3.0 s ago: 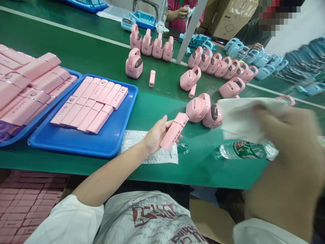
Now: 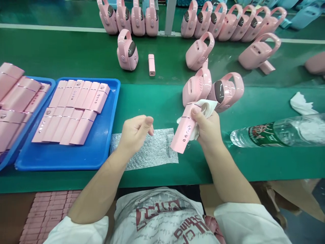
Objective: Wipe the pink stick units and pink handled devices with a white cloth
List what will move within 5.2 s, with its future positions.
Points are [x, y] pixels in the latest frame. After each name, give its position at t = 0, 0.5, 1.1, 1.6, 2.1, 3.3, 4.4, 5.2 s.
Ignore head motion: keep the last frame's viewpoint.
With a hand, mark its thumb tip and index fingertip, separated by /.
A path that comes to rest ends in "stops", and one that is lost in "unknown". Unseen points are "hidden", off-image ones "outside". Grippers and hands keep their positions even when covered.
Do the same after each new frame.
white cloth: [203, 113] [193, 114] [194, 106] [186, 114] [179, 115] [178, 118] [159, 133] [186, 112]
pink stick unit: [185, 129] [168, 130] [161, 129] [166, 131] [156, 119] [162, 98] stops
pink stick unit: [101, 98] [101, 98] [101, 98] [101, 98] [101, 98] [109, 97] [166, 112] [163, 123]
left hand: [155, 117]/[155, 134] [156, 115]/[177, 133] [159, 121]/[176, 128] [162, 118]/[178, 133] [164, 124]/[156, 112] [115, 102]/[109, 96] [132, 115]/[171, 125] [156, 116]/[174, 124]
right hand: [192, 108]/[189, 107] [208, 101]/[189, 98] [203, 103]/[189, 110] [184, 120]/[173, 118] [188, 105]/[181, 110] [186, 103]/[182, 106] [162, 156]/[148, 138] [191, 114]/[178, 109]

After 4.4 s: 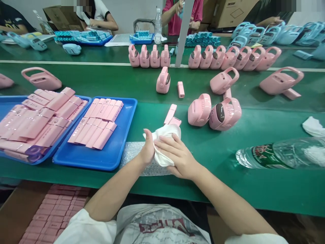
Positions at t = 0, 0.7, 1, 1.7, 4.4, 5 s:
white cloth: [166, 142] [189, 127] [164, 162] [176, 131] [202, 132] [192, 135]
pink stick unit: [173, 126] [169, 134] [160, 128] [176, 141] [197, 154] [197, 154]
pink stick unit: [105, 135] [105, 135] [105, 135] [105, 135] [105, 135] [117, 132]
left hand: [146, 126]/[177, 137] [164, 128]/[179, 136] [139, 121]/[170, 131] [173, 133]/[188, 149] [117, 151]/[116, 140] [115, 138]/[117, 137]
right hand: [166, 162]/[156, 145] [192, 129]/[183, 124] [167, 178]/[154, 176] [191, 129]/[181, 130] [203, 124]/[205, 130] [196, 125]/[195, 130]

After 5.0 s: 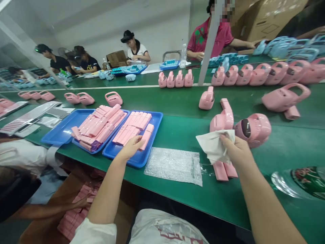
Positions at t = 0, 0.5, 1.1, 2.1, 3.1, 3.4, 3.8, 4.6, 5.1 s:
white cloth: [214, 145] [219, 135] [212, 139] [197, 139] [193, 141] [193, 143] [234, 139] [245, 139] [218, 142]
pink stick unit: [146, 136] [196, 147] [185, 142] [185, 148] [190, 156] [193, 159] [226, 157] [232, 165] [232, 165]
pink stick unit: [133, 136] [133, 136] [133, 136] [133, 136] [133, 136] [133, 136] [133, 136] [141, 138] [194, 149]
left hand: [147, 140]/[147, 140] [200, 149]/[197, 146] [185, 141]/[186, 145] [175, 133]/[193, 145] [183, 138]/[205, 156] [186, 139]/[208, 162] [202, 162]/[204, 156] [145, 137]/[143, 137] [186, 136]/[200, 153]
right hand: [217, 135]/[218, 141] [225, 133]/[214, 133] [218, 135]/[212, 133] [193, 152]/[190, 136] [198, 142]/[193, 136] [196, 142]/[192, 137] [218, 142]/[221, 137] [249, 134]/[244, 136] [224, 137]/[214, 136]

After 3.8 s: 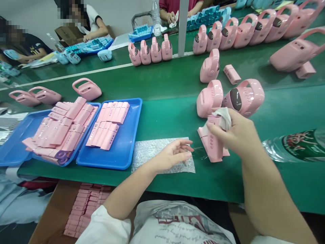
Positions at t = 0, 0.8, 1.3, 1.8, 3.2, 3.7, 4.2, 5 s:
white cloth: [222, 118] [234, 115] [206, 127] [170, 148] [201, 124] [214, 118] [219, 120] [195, 132]
pink stick unit: [215, 138] [224, 144] stops
pink stick unit: [110, 136] [117, 138] [180, 142] [172, 133] [182, 142] [204, 153] [204, 157] [204, 157]
pink stick unit: [103, 135] [103, 135] [103, 135] [103, 135] [103, 135] [103, 135] [106, 134] [165, 142]
left hand: [191, 153]/[192, 143] [121, 136]/[120, 136] [167, 126]/[187, 144] [150, 128]/[181, 135] [181, 139]/[186, 138] [214, 166]/[207, 139] [118, 134]/[114, 133] [163, 136]/[181, 132]
right hand: [205, 125]/[208, 118] [240, 109]/[233, 112] [213, 120]/[200, 120] [175, 162]/[163, 149] [211, 114]/[202, 116] [230, 111]/[228, 108] [234, 112]/[235, 108] [203, 115]/[197, 119]

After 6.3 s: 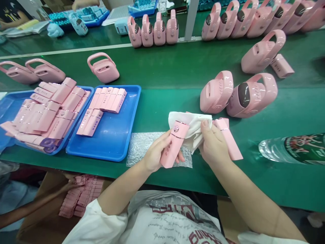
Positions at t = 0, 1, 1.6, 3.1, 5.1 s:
white cloth: [193, 129] hidden [161, 149] [201, 120] [200, 124]
pink stick unit: [174, 144] [167, 139] hidden [200, 153] [200, 153]
pink stick unit: [92, 123] [92, 123] [92, 123] [161, 112] [178, 133]
left hand: [172, 134]/[185, 130] [172, 138]/[174, 130] unknown

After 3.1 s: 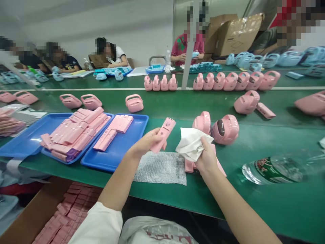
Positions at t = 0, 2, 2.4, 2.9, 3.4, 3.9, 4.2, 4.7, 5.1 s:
white cloth: [192, 143] [189, 144] [171, 151] [185, 144] [188, 146] [186, 147] [183, 146] stops
pink stick unit: [163, 135] [177, 149] [176, 142] [178, 153] [181, 153] [181, 158] [183, 154] [184, 153] [182, 158]
left hand: [165, 136]/[166, 136] [176, 150]/[189, 152] [164, 134]/[182, 143] [172, 139]/[189, 154] [181, 155]/[178, 153] [178, 151]/[176, 156] [175, 150]/[173, 156] [176, 152]/[178, 151] [177, 153]/[178, 154]
right hand: [201, 135]/[196, 134] [198, 136]/[187, 137] [171, 163]/[165, 149] [193, 139]/[182, 136] [184, 143]/[183, 139] [183, 143]/[183, 141] [188, 140]/[184, 140] [189, 141]/[186, 139] [183, 144]/[183, 141]

